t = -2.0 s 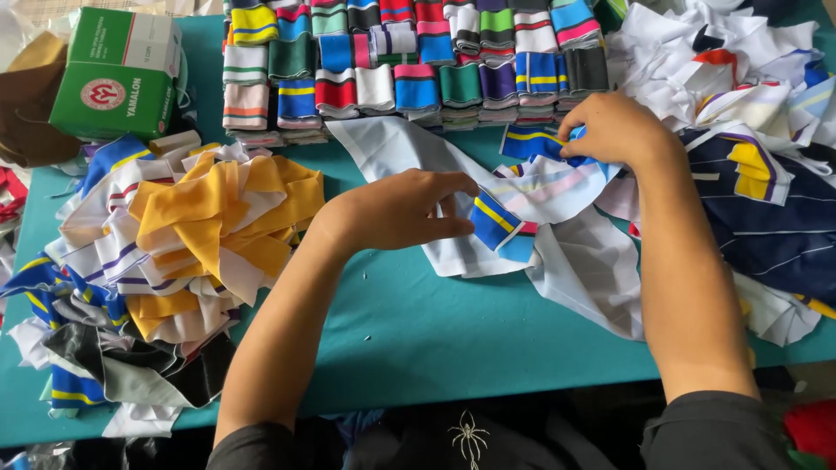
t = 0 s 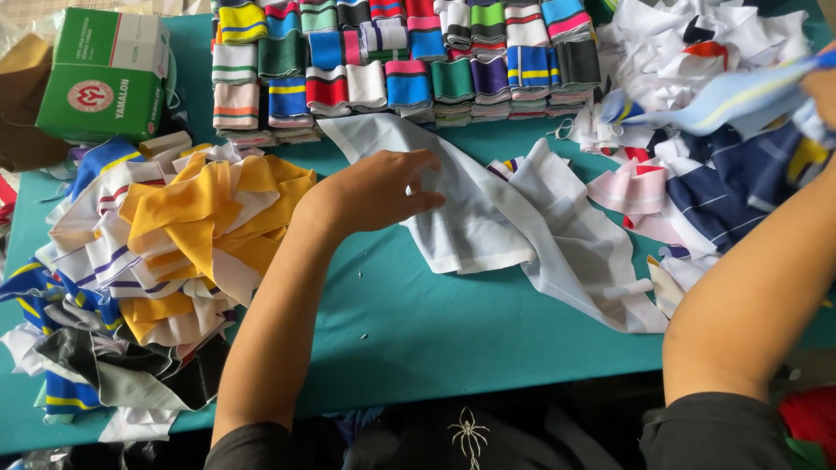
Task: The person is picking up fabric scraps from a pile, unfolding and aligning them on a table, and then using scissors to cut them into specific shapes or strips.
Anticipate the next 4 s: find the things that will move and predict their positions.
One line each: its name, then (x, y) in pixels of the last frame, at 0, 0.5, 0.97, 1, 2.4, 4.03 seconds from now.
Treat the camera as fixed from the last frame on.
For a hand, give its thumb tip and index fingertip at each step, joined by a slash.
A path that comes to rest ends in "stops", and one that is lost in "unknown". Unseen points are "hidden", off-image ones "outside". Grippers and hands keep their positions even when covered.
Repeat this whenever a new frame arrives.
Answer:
navy pinstriped fabric panel with pale backing: (496, 219) (496, 219) (496, 219) (496, 219) (455, 243) (459, 257)
blue fabric strip with yellow stripes: (627, 111) (625, 120) hidden hidden (726, 117) (726, 117)
small white and yellow scrap with purple stripe: (507, 167) (507, 167) (507, 167) (507, 167) (526, 171) (506, 134)
left hand: (439, 200)/(438, 170) (442, 199)/(441, 167) (438, 199)/(438, 170) (440, 198)/(439, 168) (470, 219)/(432, 234) (493, 217)/(483, 98)

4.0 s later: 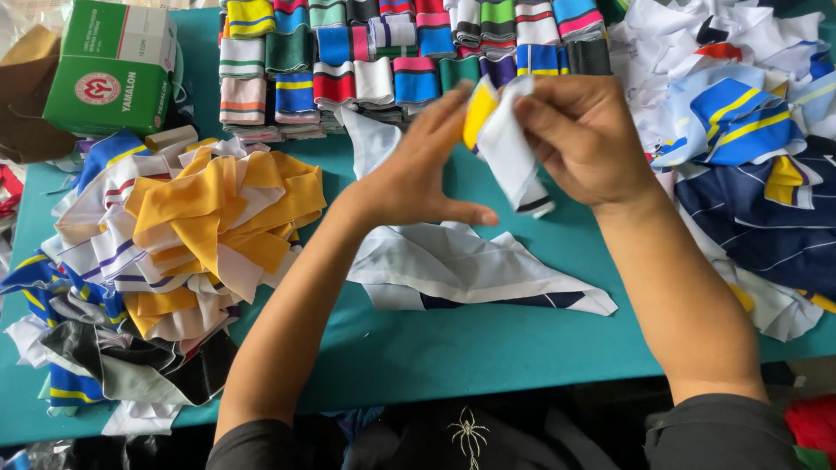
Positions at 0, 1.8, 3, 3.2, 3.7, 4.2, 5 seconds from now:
navy pinstriped fabric panel with pale backing: (457, 261) (441, 248) (436, 252) (435, 253) (462, 241) (488, 194) (496, 211)
white fabric piece with grey and yellow stripes: (813, 99) (701, 113) (709, 113) stops
thread snips with white handle and black blades: hidden hidden hidden (664, 74) (579, 156) (646, 101) (749, 20)
left hand: (492, 221)/(484, 101) (403, 211)/(370, 198) (402, 177)/(392, 182) (401, 177)/(385, 170) (466, 223)/(464, 231) (356, 187)/(370, 174) (348, 158)/(342, 173)
right hand: (521, 104)/(507, 101) (733, 98)/(820, 38) (639, 106)/(635, 120) (652, 84)/(667, 100) (571, 140)/(562, 140) (591, 157)/(603, 111) (684, 71)/(677, 57)

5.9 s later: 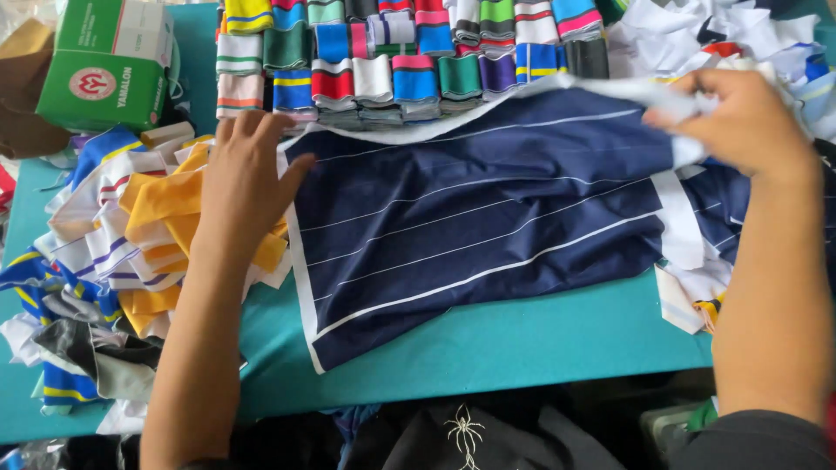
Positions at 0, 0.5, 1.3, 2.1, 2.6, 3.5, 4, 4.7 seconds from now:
navy pinstriped fabric panel with pale backing: (483, 215) (475, 222) (487, 172) (485, 170) (484, 158) (492, 156) stops
thread snips with white handle and black blades: (703, 94) (642, 216) (669, 154) (552, 170) (509, 168) (491, 180) (474, 209) (470, 208)
left hand: (312, 159)/(291, 126) (336, 274)/(313, 287) (372, 207)/(339, 167) (435, 177)/(435, 127) (463, 189)/(466, 159) (443, 171)/(438, 138) (437, 175)/(424, 115) (436, 181)/(415, 113)
right hand: (650, 119)/(675, 110) (617, 228)/(632, 236) (631, 156)/(651, 144) (526, 177)/(525, 170) (481, 169)/(488, 170) (475, 184)/(468, 199) (475, 184)/(452, 214) (476, 188)/(455, 207)

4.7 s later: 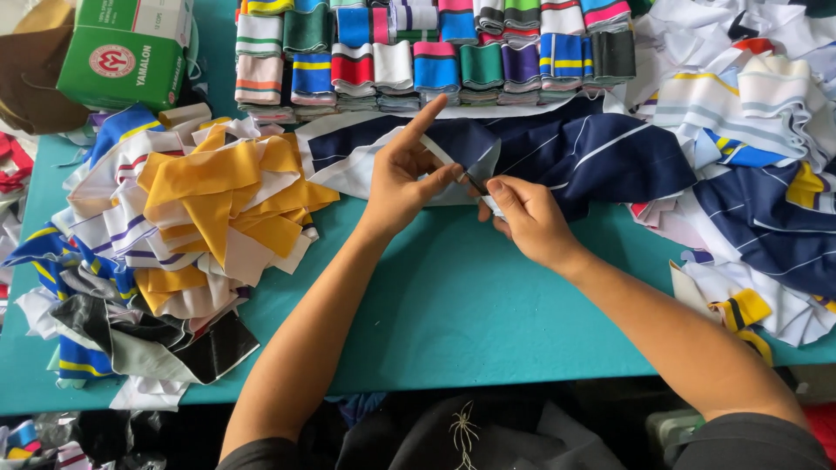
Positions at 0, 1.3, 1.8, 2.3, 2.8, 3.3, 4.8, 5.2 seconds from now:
left hand: (452, 171)/(434, 100) (473, 188)/(461, 102) (476, 192)/(465, 103) (476, 191)/(464, 104) (475, 197)/(467, 111) (473, 194)/(465, 110) (478, 216)/(485, 125) (480, 222)/(490, 133)
right hand: (493, 179)/(470, 198) (491, 182)/(479, 206) (491, 181)/(481, 207) (490, 181)/(483, 210) stops

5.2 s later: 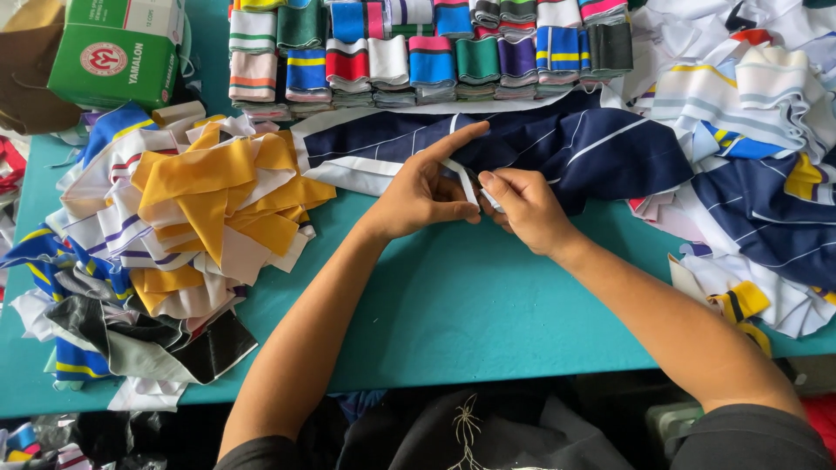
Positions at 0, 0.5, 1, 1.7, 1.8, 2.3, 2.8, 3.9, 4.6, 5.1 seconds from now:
navy pinstriped fabric panel with pale backing: (503, 146) (502, 148) (498, 149) (576, 52) (580, 67) (553, 103) (546, 110) (505, 142) (507, 150) (496, 136)
thread snips with white handle and black blades: (489, 197) (551, 157) (531, 148) (735, 10) (699, 35) (536, 147) (522, 141) (527, 141) (598, 105) (553, 118)
left hand: (476, 217)/(484, 127) (466, 206)/(473, 112) (463, 133)/(472, 123) (439, 28)/outside (492, 108)/(516, 75) (485, 190)/(484, 130) (467, 165)/(443, 97) (420, 138)/(415, 145) (453, 153)/(418, 189) (449, 158)/(448, 170)
right hand: (484, 172)/(484, 206) (514, 168)/(525, 148) (505, 154)/(507, 150) (616, 103)/(607, 67) (634, 93)/(626, 65) (498, 180)/(507, 149) (490, 170)/(490, 168) (496, 157)/(523, 130) (587, 105)/(602, 78) (558, 128)/(557, 108)

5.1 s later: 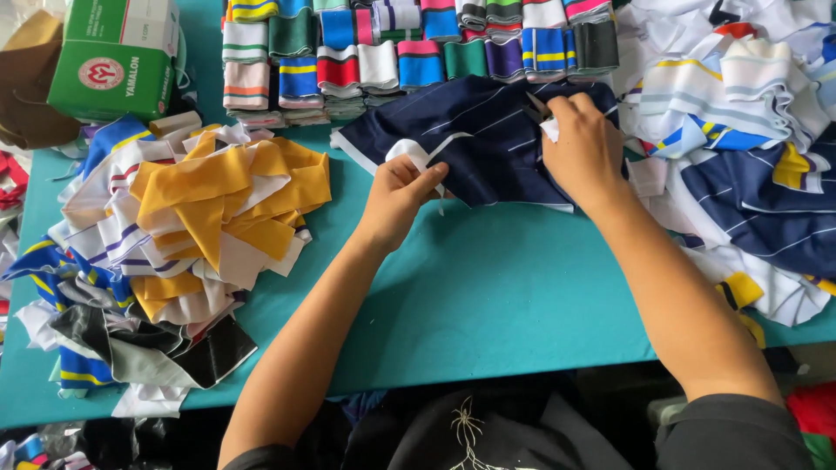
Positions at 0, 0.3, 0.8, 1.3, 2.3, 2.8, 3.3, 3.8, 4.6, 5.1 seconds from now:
thread snips with white handle and black blades: (546, 121) (527, 128) (501, 154) (504, 153) (470, 182) (475, 176) (475, 191) stops
left hand: (443, 164)/(442, 176) (436, 164)/(435, 173) (432, 158)/(404, 147) (440, 159)/(446, 141) (441, 166)/(428, 117) (437, 166)/(431, 112) (440, 175)/(423, 109) (462, 186)/(444, 111) (466, 193)/(448, 113) (473, 202)/(459, 115)
right hand: (551, 131)/(550, 112) (502, 125)/(514, 124) (473, 161)/(476, 154) (477, 158)/(480, 154) (478, 166)/(476, 202) (486, 156)/(483, 196) (482, 169)/(489, 214) (471, 166)/(462, 207) (470, 168)/(476, 211) (473, 166)/(475, 209)

